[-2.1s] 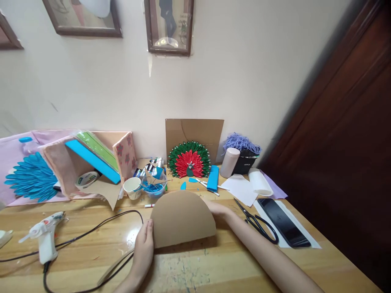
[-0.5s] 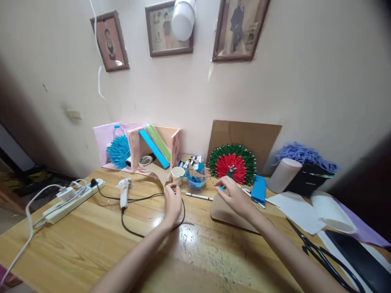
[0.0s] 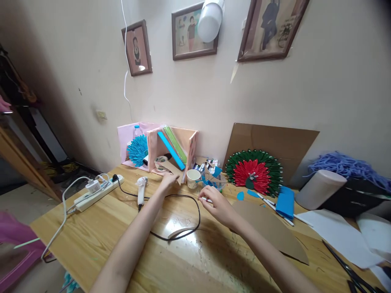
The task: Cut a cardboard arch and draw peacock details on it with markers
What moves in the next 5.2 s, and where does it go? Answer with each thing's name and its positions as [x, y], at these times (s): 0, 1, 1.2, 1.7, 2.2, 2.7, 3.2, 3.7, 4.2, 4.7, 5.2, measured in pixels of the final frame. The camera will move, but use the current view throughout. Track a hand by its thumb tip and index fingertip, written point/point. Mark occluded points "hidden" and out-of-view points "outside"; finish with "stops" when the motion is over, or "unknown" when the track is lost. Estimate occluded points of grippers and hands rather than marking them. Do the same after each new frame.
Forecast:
cardboard offcut with curved notch: [171, 169] [256, 208] [283, 248] [269, 236] [267, 235] [263, 241] [266, 243] [266, 237] [264, 229] [266, 233] [266, 233]
white marker with red band: [216, 199] [216, 199] [216, 199] [232, 202] [224, 198] [240, 201] [227, 211] stops
white marker with green band: [275, 208] [275, 208] [275, 208] [275, 208] [275, 208] [275, 208] [272, 200] [282, 211] [317, 282] [300, 263] [300, 225]
left hand: [179, 172]/[177, 171] [217, 206]/[206, 213] [260, 226]/[249, 230] [221, 199]/[223, 199] [216, 197]/[215, 198] [245, 213]/[238, 203] [253, 220]/[248, 208] [268, 273]/[287, 264] [276, 265]/[266, 264] [276, 266]/[265, 268] [260, 240]/[260, 240]
right hand: [201, 198]/[201, 201] [349, 258]/[343, 258] [364, 288]/[376, 291] [344, 272]/[341, 272] [305, 282]/[290, 256] [308, 273]/[293, 264] [283, 209]/[277, 205] [299, 222]/[294, 220] [288, 260]/[285, 263] [292, 262]/[282, 261] [295, 218]/[299, 226]

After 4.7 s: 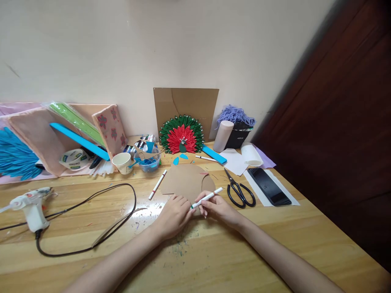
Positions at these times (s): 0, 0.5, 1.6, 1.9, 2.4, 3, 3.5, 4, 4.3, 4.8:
white marker with green band: [206, 198] [211, 169] [205, 170] stops
white marker with black band: [206, 159] [206, 159] [212, 218] [213, 208] [203, 208] [204, 210] [208, 210] [210, 209] stops
left hand: [194, 210]/[189, 215] [184, 196]/[186, 195] [186, 225]/[181, 235] [174, 197]/[180, 208] [178, 196]/[181, 207] stops
right hand: [201, 201]/[197, 204] [208, 165]/[212, 170] [209, 215]/[205, 219] [205, 207]/[199, 207] [195, 213]/[194, 213] [197, 215]/[195, 215] [199, 217]/[201, 218] [201, 218]/[202, 219] stops

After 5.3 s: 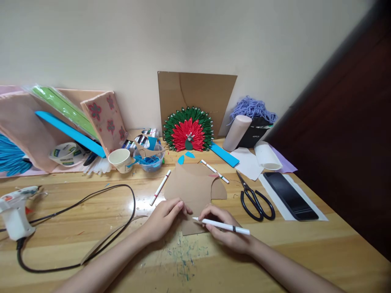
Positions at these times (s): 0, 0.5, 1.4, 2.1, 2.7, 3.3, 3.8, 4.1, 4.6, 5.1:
white marker with black band: [222, 225] [222, 225] [222, 225] [226, 224] [229, 222] [228, 225] [227, 223] [228, 219] [226, 221] [230, 217]
left hand: [184, 202]/[188, 216] [183, 203]/[188, 217] [185, 203]/[190, 216] [185, 203]/[190, 215] [188, 211]/[194, 215] [189, 217]/[197, 215] stops
right hand: [207, 227]/[202, 223] [204, 225]/[205, 226] [206, 226]/[207, 228] [211, 232]/[213, 233] [213, 229]/[216, 231] [206, 222]/[208, 224] [203, 222]/[214, 224] [205, 218]/[216, 224] [204, 223]/[218, 229] [207, 213]/[218, 223]

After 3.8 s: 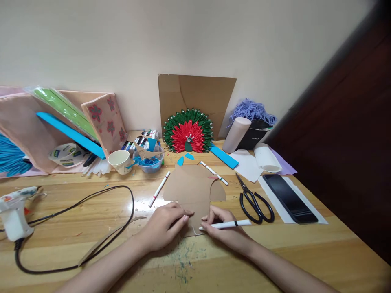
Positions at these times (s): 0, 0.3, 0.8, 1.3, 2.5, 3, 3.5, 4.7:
white marker with black band: [225, 225] [227, 221] [224, 223] [228, 219] stops
right hand: [202, 224]/[212, 226] [203, 219]/[214, 226] [202, 225]/[216, 231] [206, 215]/[217, 225] stops

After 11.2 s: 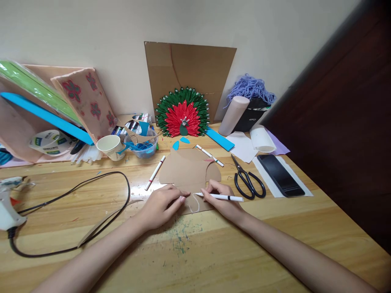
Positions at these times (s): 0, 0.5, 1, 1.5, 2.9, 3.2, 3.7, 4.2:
white marker with black band: [220, 197] [220, 194] [219, 194] [222, 195] [223, 197] [225, 192] [217, 180] [217, 183]
right hand: [202, 190]/[209, 198] [203, 187]/[208, 194] [202, 188]/[208, 195] [205, 189]/[214, 196] [205, 190]/[216, 197] [207, 184]/[210, 188] [198, 175]/[207, 183] [198, 179]/[207, 187]

